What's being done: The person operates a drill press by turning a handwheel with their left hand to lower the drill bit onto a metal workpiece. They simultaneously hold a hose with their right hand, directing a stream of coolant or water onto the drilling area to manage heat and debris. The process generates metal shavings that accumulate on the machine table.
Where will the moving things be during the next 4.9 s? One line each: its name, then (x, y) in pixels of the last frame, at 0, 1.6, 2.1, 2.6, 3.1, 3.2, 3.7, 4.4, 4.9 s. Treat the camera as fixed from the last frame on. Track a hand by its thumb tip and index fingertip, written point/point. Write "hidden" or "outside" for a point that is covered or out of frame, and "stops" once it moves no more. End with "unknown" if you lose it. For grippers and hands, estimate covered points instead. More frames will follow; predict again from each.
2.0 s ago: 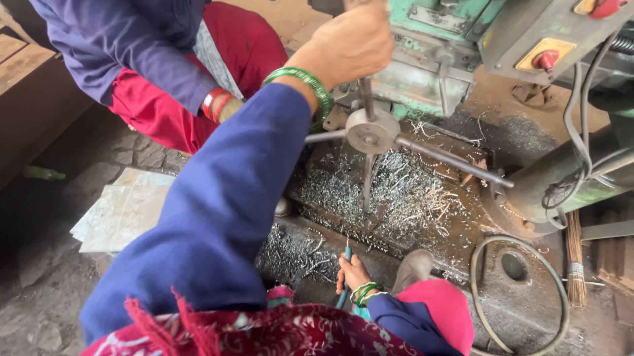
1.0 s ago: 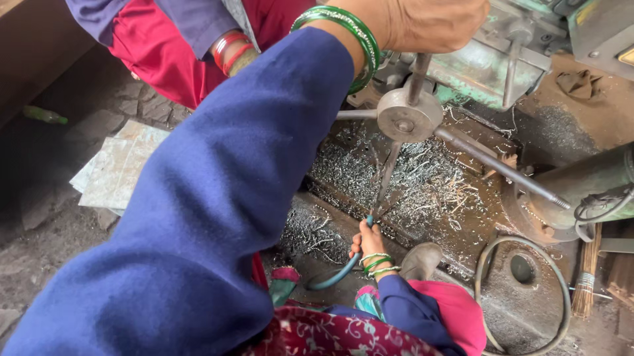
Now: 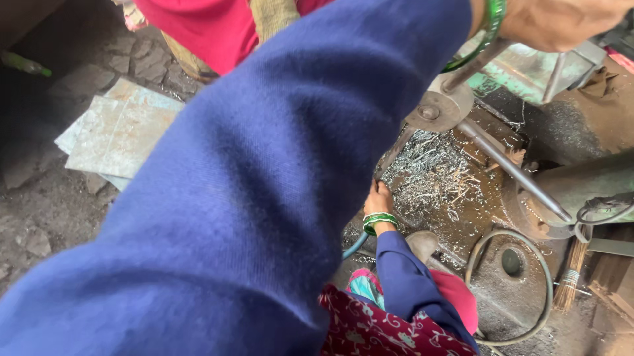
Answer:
spoked metal handwheel: (436, 106) (431, 54) (428, 59) (420, 62) (420, 63) (424, 65) (417, 50) (408, 63) (411, 65)
blue coolant hose: (359, 242) (366, 251) (340, 246) (340, 241) (341, 240) (341, 245) (343, 240) (347, 239) (348, 246)
left hand: (571, 28)/(562, 20) outside outside outside outside outside outside outside outside
right hand: (371, 176)/(369, 184) (379, 205)/(368, 217) (360, 197)/(346, 204) (353, 200)/(352, 206) (359, 202)/(353, 204) (359, 203)/(352, 206) (358, 198)/(349, 203) (365, 195)/(357, 201) (363, 199)/(360, 207)

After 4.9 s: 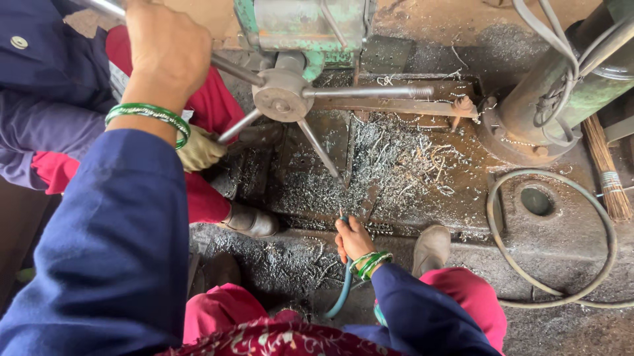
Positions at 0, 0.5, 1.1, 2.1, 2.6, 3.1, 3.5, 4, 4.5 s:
spoked metal handwheel: (282, 98) (292, 95) (297, 95) (302, 90) (304, 89) (302, 83) (297, 88) (296, 89) (302, 91)
blue coolant hose: (349, 271) (358, 261) (354, 270) (352, 280) (352, 281) (348, 267) (350, 268) (348, 271) (351, 262)
left hand: (190, 42)/(187, 49) (183, 57)/(180, 64) (186, 71)/(182, 74) (193, 87)/(192, 92) (199, 91)/(198, 95) (200, 92)/(197, 84) (217, 88)/(213, 69) (195, 120)/(177, 99) (179, 106)/(167, 109)
right hand: (337, 221)/(340, 230) (358, 215)/(359, 222) (347, 225)/(349, 233) (342, 234)/(340, 240) (342, 237)/(340, 243) (337, 226)/(335, 235) stops

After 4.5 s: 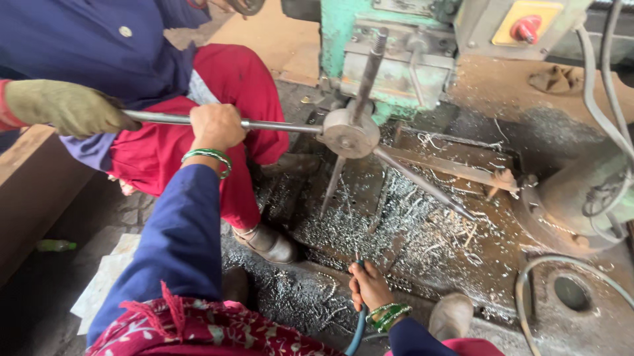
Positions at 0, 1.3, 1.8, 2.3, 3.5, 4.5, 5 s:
spoked metal handwheel: (349, 134) (372, 137) (359, 137) (371, 136) (409, 116) (411, 114) (400, 117)
blue coolant hose: (363, 310) (360, 287) (356, 283) (364, 294) (382, 280) (380, 280) (374, 280)
left hand: (243, 126)/(231, 125) (357, 293)/(348, 298) (242, 141)/(230, 117) (249, 142)/(228, 131) (257, 132)/(239, 123) (259, 130)/(244, 126) (249, 129)/(234, 125)
right hand: (355, 265)/(351, 274) (359, 267)/(356, 270) (353, 260)/(346, 264) (359, 267)/(352, 268) (378, 263)/(370, 262) (375, 261)/(367, 257) (369, 259)/(362, 255)

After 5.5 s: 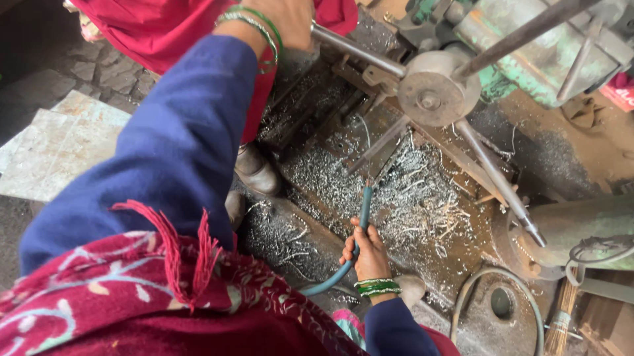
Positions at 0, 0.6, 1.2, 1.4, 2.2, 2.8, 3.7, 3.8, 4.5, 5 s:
spoked metal handwheel: (436, 92) (439, 92) (445, 89) (445, 90) (441, 91) (440, 90) (450, 84) (454, 85) stops
left hand: (307, 37)/(299, 25) (311, 48)/(304, 37) (317, 49)/(300, 30) (318, 49)/(299, 29) (306, 37)/(298, 25) (297, 34)/(300, 27) (306, 33)/(307, 30) stops

